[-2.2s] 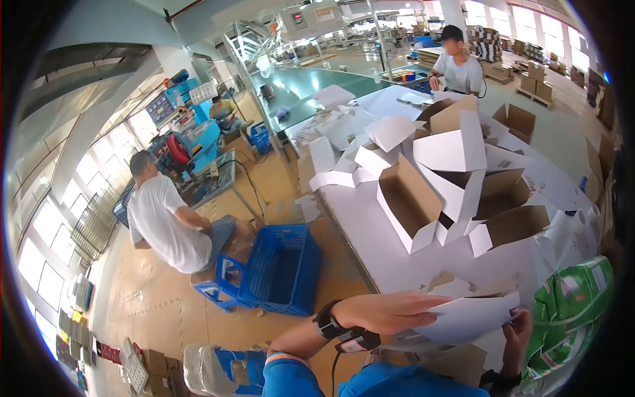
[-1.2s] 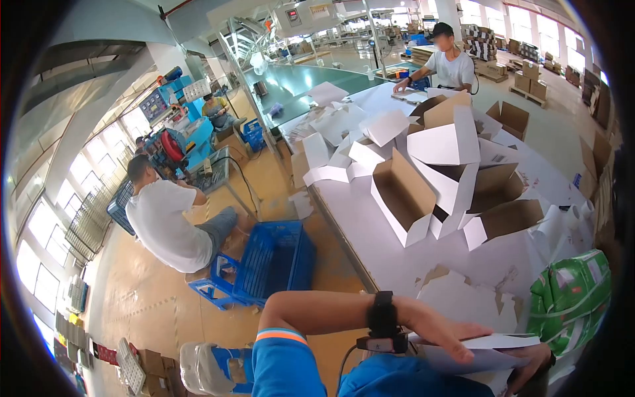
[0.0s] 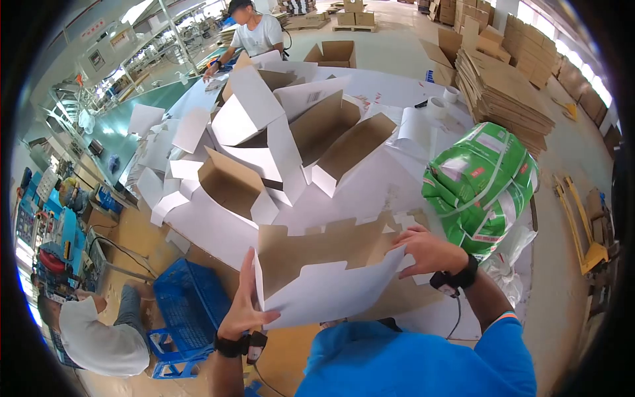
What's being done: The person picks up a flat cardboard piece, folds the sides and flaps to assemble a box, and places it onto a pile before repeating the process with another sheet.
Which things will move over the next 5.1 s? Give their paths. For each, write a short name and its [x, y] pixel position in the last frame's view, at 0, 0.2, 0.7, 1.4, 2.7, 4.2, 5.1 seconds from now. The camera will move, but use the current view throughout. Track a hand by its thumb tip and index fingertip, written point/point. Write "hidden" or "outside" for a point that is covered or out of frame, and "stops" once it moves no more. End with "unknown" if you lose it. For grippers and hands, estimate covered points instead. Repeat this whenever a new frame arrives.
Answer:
white cardboard box: [327, 278] [326, 275] [334, 260] [348, 277] [356, 304] [345, 317] [359, 306]
left hand: [279, 317]/[253, 250] [271, 314]/[247, 247] [284, 287]/[282, 263] [296, 303]/[285, 271] [321, 319]/[303, 272] [299, 323]/[309, 290] [305, 325]/[298, 280]
right hand: [403, 277]/[389, 255] [409, 268]/[404, 255] [431, 240]/[425, 223] [414, 284]/[403, 257] [395, 285]/[367, 275] [393, 305]/[367, 302] [392, 310]/[365, 294]

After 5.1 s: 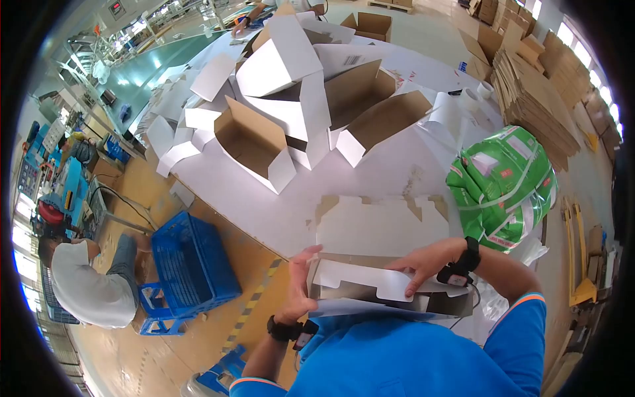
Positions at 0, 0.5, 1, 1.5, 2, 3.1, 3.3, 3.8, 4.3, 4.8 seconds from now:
white cardboard box: [375, 290] [379, 294] [377, 288] [379, 292] [383, 290] [377, 273] [376, 273] [375, 276] stops
left hand: [318, 305]/[313, 252] [326, 306]/[328, 266] [321, 292]/[318, 261] [324, 296]/[324, 265] [336, 306]/[324, 238] [330, 284]/[322, 260] [331, 282]/[324, 260] [319, 266]/[321, 259] [337, 294]/[339, 267] [339, 302]/[341, 260]
right hand: [407, 299]/[380, 276] [409, 300]/[381, 282] [443, 284]/[415, 272] [426, 279]/[407, 269] [406, 289]/[391, 275] [449, 248]/[443, 259] [448, 252]/[443, 259] [435, 272]/[433, 268] [421, 297]/[421, 272] [421, 299]/[420, 275]

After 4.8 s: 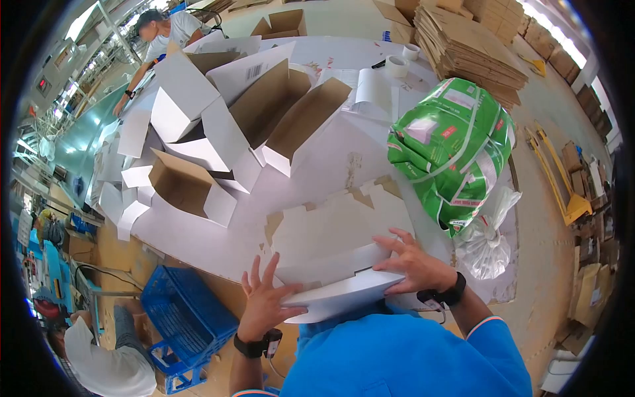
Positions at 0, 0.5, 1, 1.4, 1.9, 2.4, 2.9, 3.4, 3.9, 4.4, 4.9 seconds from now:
white cardboard box: [337, 286] [337, 282] [325, 255] [176, 277] [161, 200] [182, 169] [186, 175] stops
white cardboard box: [337, 230] [337, 230] [337, 230] [337, 230] [337, 230] [337, 230] [337, 230] [337, 230] [334, 259] [349, 270] [338, 268]
left hand: [307, 319]/[295, 278] [288, 314]/[258, 262] [230, 307]/[235, 266] [213, 321]/[223, 298] [173, 268]/[187, 247] [183, 212]/[204, 191] [201, 208]/[222, 205] [274, 279]/[268, 275] [324, 325]/[322, 321] [369, 348]/[370, 343] [339, 362]/[336, 358]
right hand: [389, 294]/[380, 271] [391, 289]/[384, 239] [441, 255]/[433, 204] [376, 275]/[376, 242] [363, 281]/[360, 259] [384, 271]/[384, 252] [371, 272]/[370, 253] [392, 240]/[395, 216] [382, 217]/[381, 192] [394, 225]/[390, 203] [379, 220]/[379, 184]

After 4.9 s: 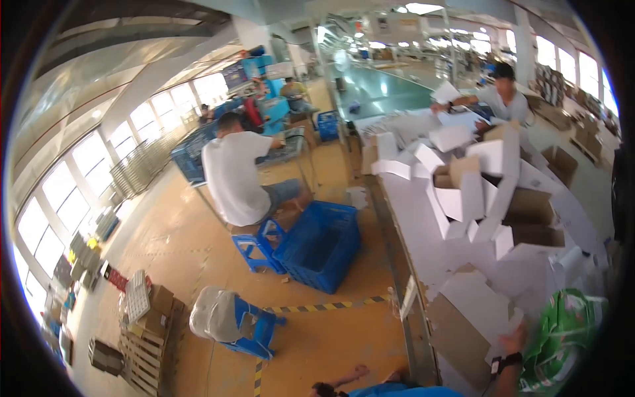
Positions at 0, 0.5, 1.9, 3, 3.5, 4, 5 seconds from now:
white cardboard box: [471, 320] [469, 321] [487, 314] [475, 319] [435, 313] [397, 318] [471, 309]
left hand: [368, 370]/[366, 368] [427, 322]/[424, 304] [459, 270]/[463, 275] [451, 323]/[458, 308] [427, 319]/[435, 305] [370, 315]/[375, 297] [444, 262]/[444, 257]
right hand: [499, 338]/[522, 319] [508, 338]/[514, 335] [542, 331]/[537, 334] [549, 332]/[544, 334] [533, 331]/[529, 331] [489, 333]/[492, 325] [504, 330]/[535, 311]

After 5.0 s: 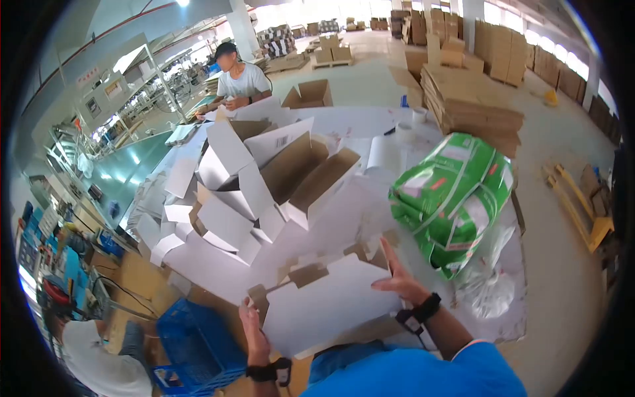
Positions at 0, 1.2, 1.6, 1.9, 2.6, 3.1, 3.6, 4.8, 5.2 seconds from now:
white cardboard box: [325, 303] [351, 304] [362, 314] [371, 325] [365, 340] [360, 340] [368, 339] [376, 332] [370, 331]
left hand: [253, 307]/[253, 296] [285, 333]/[274, 304] [309, 337]/[294, 311] [328, 349]/[307, 313] [327, 361]/[312, 330] [328, 362]/[317, 332] [332, 360]/[320, 330] [328, 360]/[314, 339] [321, 354]/[309, 337]
right hand: [373, 290]/[385, 239] [406, 288]/[399, 243] [419, 284]/[407, 253] [418, 264]/[393, 244] [376, 292]/[367, 294] [385, 328]/[365, 325] [385, 330]/[364, 318] [411, 303]/[390, 301] [415, 305]/[388, 303]

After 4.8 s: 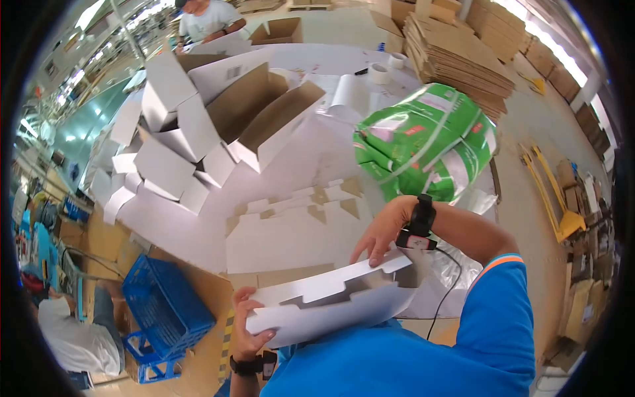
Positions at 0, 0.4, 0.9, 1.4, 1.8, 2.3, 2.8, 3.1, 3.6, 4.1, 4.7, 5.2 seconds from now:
white cardboard box: [332, 303] [325, 301] [323, 299] [318, 302] [319, 302] [312, 306] [315, 308] [320, 311] [318, 311] [313, 307] [304, 299] [296, 301]
left hand: [278, 334]/[261, 308] [269, 328]/[257, 305] [265, 328]/[255, 308] [264, 335]/[253, 314] [268, 340]/[255, 317] [249, 324]/[254, 318] [269, 329]/[262, 308] [289, 347]/[277, 318] [288, 344]/[279, 323] [270, 349]/[244, 296] [245, 352]/[208, 295] [222, 373]/[163, 307]
right hand: [375, 271]/[350, 264] [380, 273]/[347, 266] [398, 262]/[383, 268] [376, 268]/[368, 264] [373, 269]/[367, 260] [369, 276]/[367, 270] [366, 291]/[347, 282] [378, 312]/[351, 293] [378, 311]/[355, 296] [376, 308]/[355, 291] [388, 306]/[362, 245] [388, 324]/[388, 227]

